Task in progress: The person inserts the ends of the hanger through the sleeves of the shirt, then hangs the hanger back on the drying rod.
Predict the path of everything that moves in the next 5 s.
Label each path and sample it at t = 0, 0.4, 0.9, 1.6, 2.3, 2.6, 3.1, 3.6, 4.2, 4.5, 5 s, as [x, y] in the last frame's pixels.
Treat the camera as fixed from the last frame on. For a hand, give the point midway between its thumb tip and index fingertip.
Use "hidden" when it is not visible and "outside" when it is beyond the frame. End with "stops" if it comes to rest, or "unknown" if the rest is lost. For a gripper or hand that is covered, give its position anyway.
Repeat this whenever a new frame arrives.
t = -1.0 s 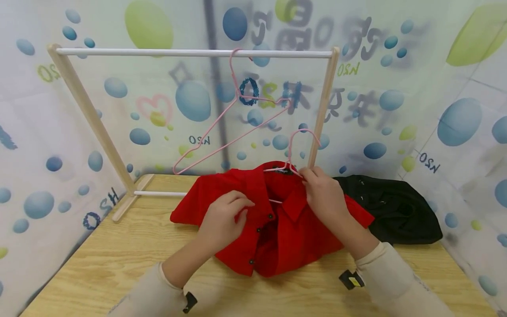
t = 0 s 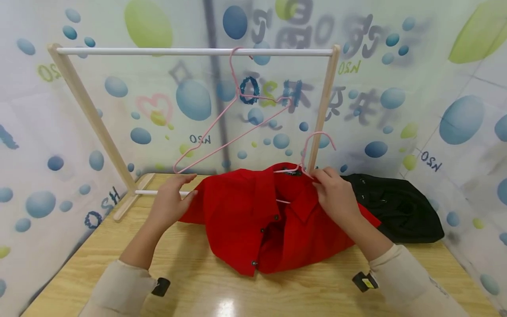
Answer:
red shirt: [271, 220] [270, 219] [274, 220] [271, 225] [271, 228] [272, 228] [262, 229] [251, 229] [237, 229] [227, 231] [216, 234]
pink wire hanger: [300, 169] [302, 169] [301, 167] [280, 176] [271, 180] [274, 179] [261, 180] [238, 179] [204, 181] [191, 182] [174, 186]
left hand: [192, 185] [189, 188] [191, 209] [238, 197] [234, 195] [233, 198] [215, 199] [194, 196] [163, 197] [151, 201] [135, 205]
right hand: [308, 180] [310, 180] [311, 178] [294, 181] [298, 190] [304, 193] [292, 195] [295, 188] [318, 152] [324, 144] [323, 142]

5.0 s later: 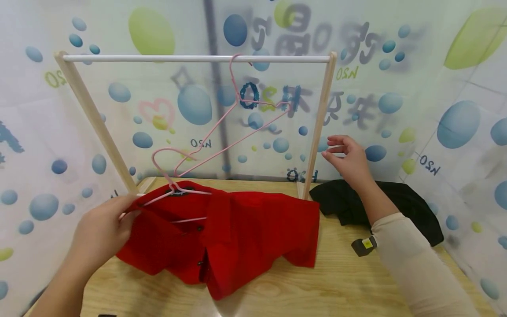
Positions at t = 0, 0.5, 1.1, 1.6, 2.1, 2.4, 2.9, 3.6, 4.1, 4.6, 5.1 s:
red shirt: [215, 236] [204, 240] [194, 240] [187, 235] [182, 225] [180, 219] [172, 205] [163, 181] [161, 165] [159, 159] [161, 163]
pink wire hanger: [174, 188] [159, 192] [151, 194] [146, 186] [146, 174] [145, 165] [143, 146] [140, 115] [141, 95] [142, 87] [148, 93]
left hand: [136, 207] [122, 214] [111, 219] [107, 213] [106, 201] [105, 193] [103, 177] [99, 144] [98, 127] [101, 120] [110, 126]
right hand: [321, 145] [315, 145] [308, 148] stops

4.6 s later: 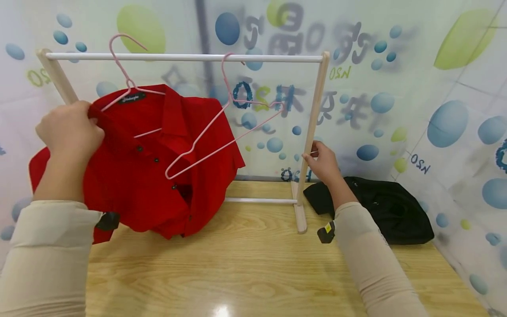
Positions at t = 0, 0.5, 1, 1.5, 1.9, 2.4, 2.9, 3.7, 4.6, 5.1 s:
pink wire hanger: [131, 86] [137, 92] [141, 98] stops
left hand: [88, 120] [98, 126] [101, 128] [99, 127] [103, 134] [146, 167] [176, 190] [233, 207] [295, 208] [320, 207]
right hand: [300, 150] [301, 150] [300, 150] [300, 149] [303, 155] [309, 163] [313, 178] [330, 193] [360, 201] [376, 199]

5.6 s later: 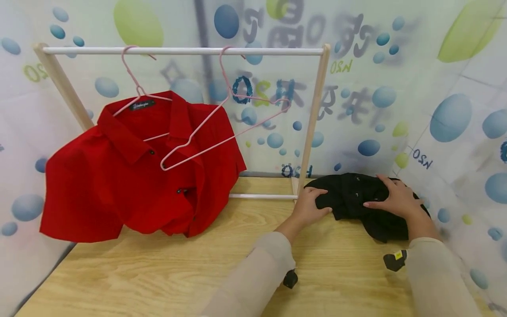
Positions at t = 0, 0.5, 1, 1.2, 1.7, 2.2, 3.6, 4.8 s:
black shirt: [366, 203] [365, 206] [366, 220] [365, 226] [365, 229] [369, 230] [357, 230] [316, 229]
left hand: [325, 200] [325, 204] [331, 213] [337, 222] [335, 235] [334, 213] [331, 220] [294, 215]
right hand: [367, 190] [358, 214] [357, 229] [355, 234] [359, 233] [408, 218] [376, 224] [338, 217]

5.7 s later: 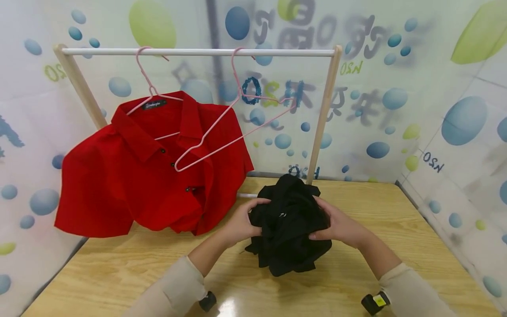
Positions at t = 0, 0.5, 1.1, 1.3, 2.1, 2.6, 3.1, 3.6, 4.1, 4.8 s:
black shirt: [289, 225] [275, 227] [274, 224] [274, 226] [274, 228] [275, 229] [276, 225] [274, 221] [273, 219] [283, 213]
left hand: [266, 217] [253, 221] [251, 219] [250, 219] [248, 204] [259, 205] [249, 194] [236, 181] [224, 177] [218, 172]
right hand: [303, 215] [286, 217] [282, 214] [285, 213] [310, 234] [306, 240] [320, 220] [319, 222] [320, 229] [350, 184]

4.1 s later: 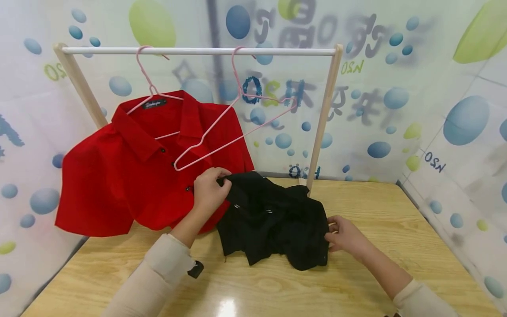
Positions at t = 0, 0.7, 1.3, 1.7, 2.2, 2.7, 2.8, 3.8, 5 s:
black shirt: [273, 218] [284, 213] [283, 210] [285, 215] stops
left hand: [224, 177] [218, 172] [214, 178] [217, 192] [223, 198] [226, 199] [226, 197] [216, 134] [215, 122]
right hand: [320, 229] [350, 184] [338, 174] [331, 185] [332, 192] [331, 191] [331, 192] [331, 193] [332, 196]

